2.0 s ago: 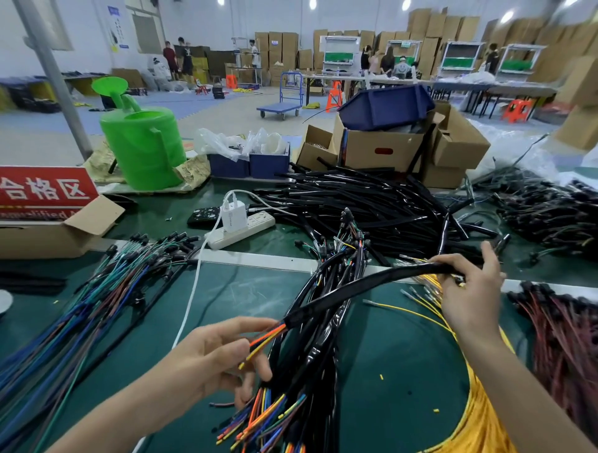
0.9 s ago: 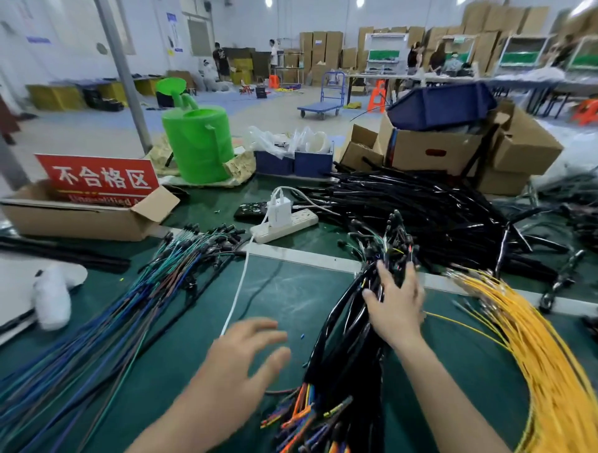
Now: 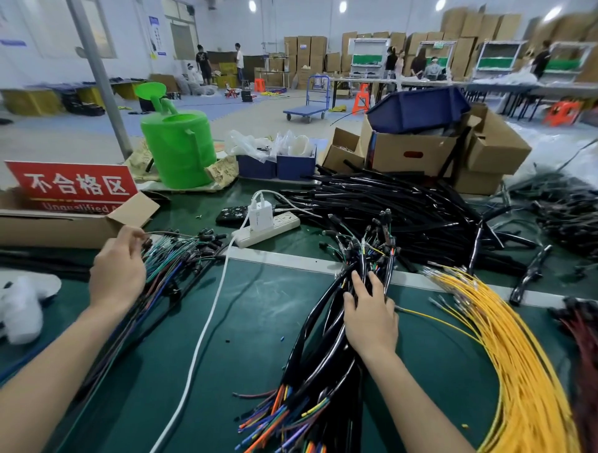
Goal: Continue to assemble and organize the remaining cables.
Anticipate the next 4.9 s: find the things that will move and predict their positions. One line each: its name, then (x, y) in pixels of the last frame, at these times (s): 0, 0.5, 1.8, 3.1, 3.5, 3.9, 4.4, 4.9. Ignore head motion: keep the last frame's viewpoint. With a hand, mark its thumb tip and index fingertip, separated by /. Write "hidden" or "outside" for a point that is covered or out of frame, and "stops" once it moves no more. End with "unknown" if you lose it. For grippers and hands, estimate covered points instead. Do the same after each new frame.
blue and green wire bundle: (107, 294) (89, 257) (264, 313) (359, 330) (355, 332) (347, 323) (351, 335) (353, 335)
single yellow wire: hidden hidden hidden hidden hidden (442, 269) (360, 320) (368, 310)
left hand: (137, 236)/(145, 237) (72, 151)/(86, 152) (272, 295)/(288, 304) (352, 355)/(361, 370) (350, 358)/(356, 370) (339, 347)/(344, 357) (346, 353)/(358, 364) (348, 360)/(362, 366)
right hand: (348, 291)/(357, 269) (348, 292)/(355, 271) (291, 272)/(264, 284) (443, 309)/(438, 307) (477, 328)/(491, 343) (423, 224)/(410, 247) (360, 260)/(348, 274) (403, 242)/(391, 240)

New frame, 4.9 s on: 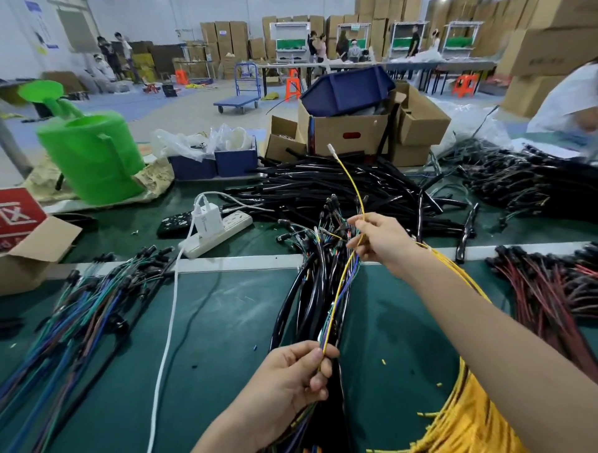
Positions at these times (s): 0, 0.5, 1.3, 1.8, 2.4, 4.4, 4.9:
single yellow wire: (337, 299) (336, 317) (333, 324) (336, 319) (343, 318) hidden hidden
red and black wire: hidden hidden (522, 320) (473, 227) (335, 317) hidden hidden
left hand: (327, 356)/(341, 358) (323, 364)/(340, 368) (328, 364)/(337, 368) (328, 364)/(335, 369) (326, 361)/(344, 364) unknown
right hand: (358, 223)/(347, 224) (506, 276)/(503, 273) (507, 251)/(507, 251) (505, 114)/(488, 126) (364, 227)/(359, 237) outside outside

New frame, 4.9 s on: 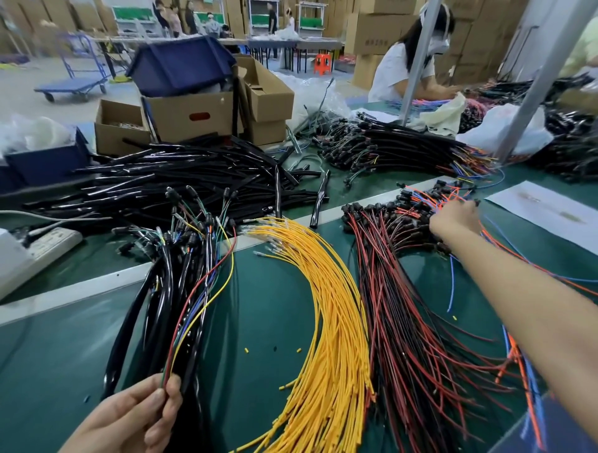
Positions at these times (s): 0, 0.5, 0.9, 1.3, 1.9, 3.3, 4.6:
blue and green wire bundle: hidden (188, 320) (190, 319) (188, 321) (175, 344) (197, 323) (238, 291)
single yellow wire: hidden (197, 317) (198, 316) (196, 319) (180, 330) (207, 315) (245, 279)
red and black wire: hidden (184, 311) (184, 311) (183, 314) (172, 323) (193, 321) hidden
orange and blue wire: (500, 248) (493, 245) (477, 224) (425, 107) (174, 236) (202, 305) (255, 275)
right hand: (448, 214)/(462, 208) (436, 211)/(445, 209) (479, 159)/(471, 154) (425, 38)/(415, 40) (184, 197)/(175, 194) (214, 208)/(207, 214) (179, 326)/(173, 308)

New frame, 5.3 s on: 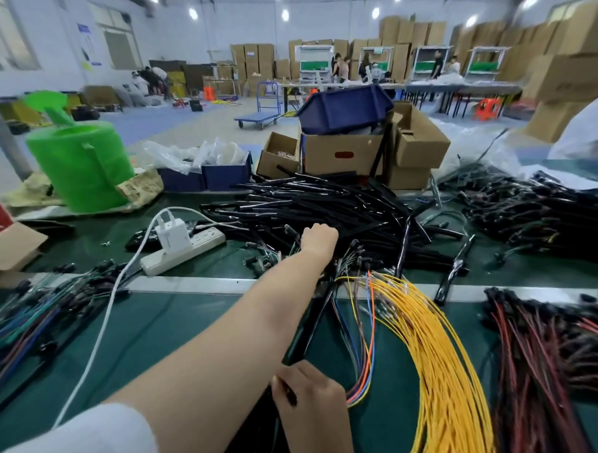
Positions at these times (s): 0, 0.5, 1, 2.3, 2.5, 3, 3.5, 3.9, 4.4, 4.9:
blue and green wire bundle: (355, 360) (355, 363) (338, 339) (336, 340) (338, 342) (349, 357) (346, 357) (347, 355) (349, 360) (346, 364)
single yellow wire: (364, 385) (364, 388) (349, 333) (348, 340) (351, 341) (357, 352) (357, 351) (357, 349) (358, 348) (355, 353)
orange and blue wire: (371, 346) (371, 352) (363, 332) (359, 339) (361, 346) (368, 351) (367, 350) (368, 348) (368, 348) (366, 353)
black plastic sleeve tube: hidden (336, 154) (183, 374) (160, 421) (121, 428) (123, 415) (153, 428) (160, 438) (162, 435) (159, 440)
left hand: (318, 244)/(326, 239) (289, 123)/(284, 133) (243, 311)/(250, 331) (258, 372)/(275, 349) (261, 374)/(274, 354) (260, 389)/(274, 370) (255, 397)/(263, 398) (252, 388)/(261, 383) (255, 399)/(266, 388) (255, 406)/(266, 397)
right hand: (263, 390)/(266, 384) (268, 376)/(268, 365) (280, 359)/(274, 353) (277, 371)/(275, 381) (277, 374)/(281, 386) (275, 390)/(273, 396) (265, 390)/(270, 392) (267, 382)/(260, 380) (268, 390)/(263, 392) (266, 395)/(265, 388)

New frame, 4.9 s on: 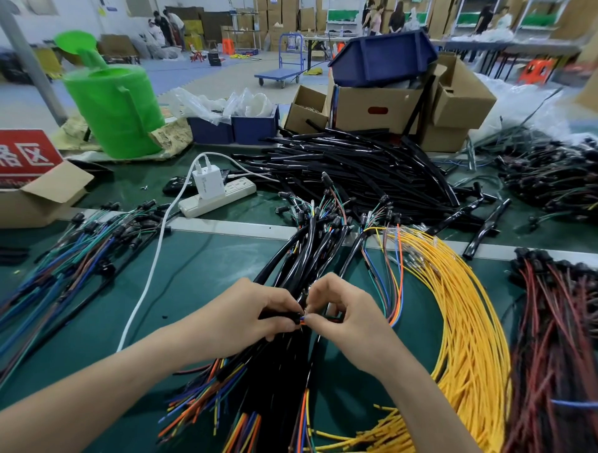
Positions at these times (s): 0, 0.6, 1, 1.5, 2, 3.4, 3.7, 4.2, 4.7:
blue and green wire bundle: (381, 294) (378, 292) (379, 290) (380, 288) (378, 283) (361, 276) (308, 296) (308, 287) (328, 223)
single yellow wire: (391, 285) (387, 287) (389, 285) (389, 284) (388, 283) (375, 272) (311, 300) (309, 290) (333, 223)
orange and blue wire: (401, 285) (396, 287) (396, 285) (396, 284) (396, 283) (383, 272) (311, 297) (308, 288) (326, 222)
black plastic sleeve tube: (215, 341) (199, 352) (206, 344) (208, 348) (211, 340) (191, 334) (168, 343) (167, 355) (193, 332)
left hand: (295, 324)/(304, 317) (295, 327)/(300, 329) (294, 324)/(301, 321) (294, 321)/(306, 313) (295, 317)/(305, 308) (300, 318)/(284, 334) (282, 300)/(279, 315) (273, 289)/(278, 310) (281, 223)/(290, 253)
right hand: (305, 316)/(306, 308) (304, 320)/(305, 319) (302, 318)/(302, 315) (298, 318)/(312, 315) (310, 310)/(302, 309) (304, 321)/(304, 307) (314, 277)/(341, 312) (320, 240)/(340, 280) (344, 190)/(340, 238)

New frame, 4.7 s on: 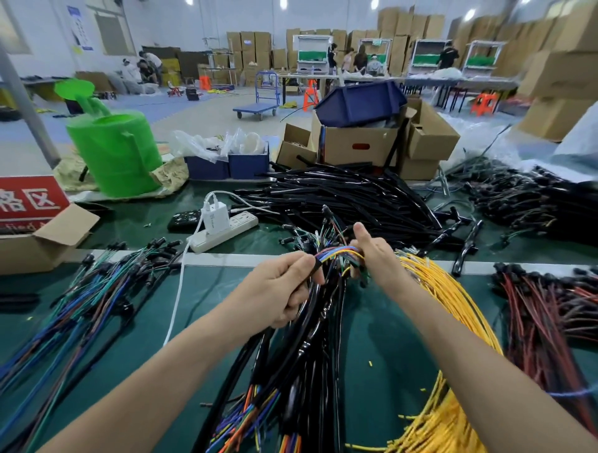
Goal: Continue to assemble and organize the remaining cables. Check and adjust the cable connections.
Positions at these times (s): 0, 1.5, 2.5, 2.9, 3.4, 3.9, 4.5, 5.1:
blue and green wire bundle: (338, 252) (363, 264) (365, 293) (363, 303) (361, 310) (358, 315) hidden hidden
single yellow wire: (343, 251) (366, 266) (369, 289) (368, 301) (361, 308) (361, 314) hidden hidden
orange and blue wire: (336, 251) (366, 262) hidden hidden hidden hidden hidden hidden
black plastic sleeve tube: (243, 360) (231, 321) (229, 348) (220, 346) (235, 357) (234, 372) (248, 395) (348, 324)
left hand: (311, 256)/(320, 282) (314, 277)/(308, 283) (326, 298)/(326, 338) (341, 303)/(348, 337) (344, 311)/(356, 350) (343, 311)/(331, 344) (355, 328)/(354, 358) (325, 369)/(340, 374)
right hand: (352, 223)/(349, 265) (358, 272)/(366, 272) (353, 297)/(348, 298) (351, 313)/(347, 317) (351, 317)/(346, 327) (341, 319)/(339, 294) (302, 383)/(329, 303) (408, 245)/(429, 255)

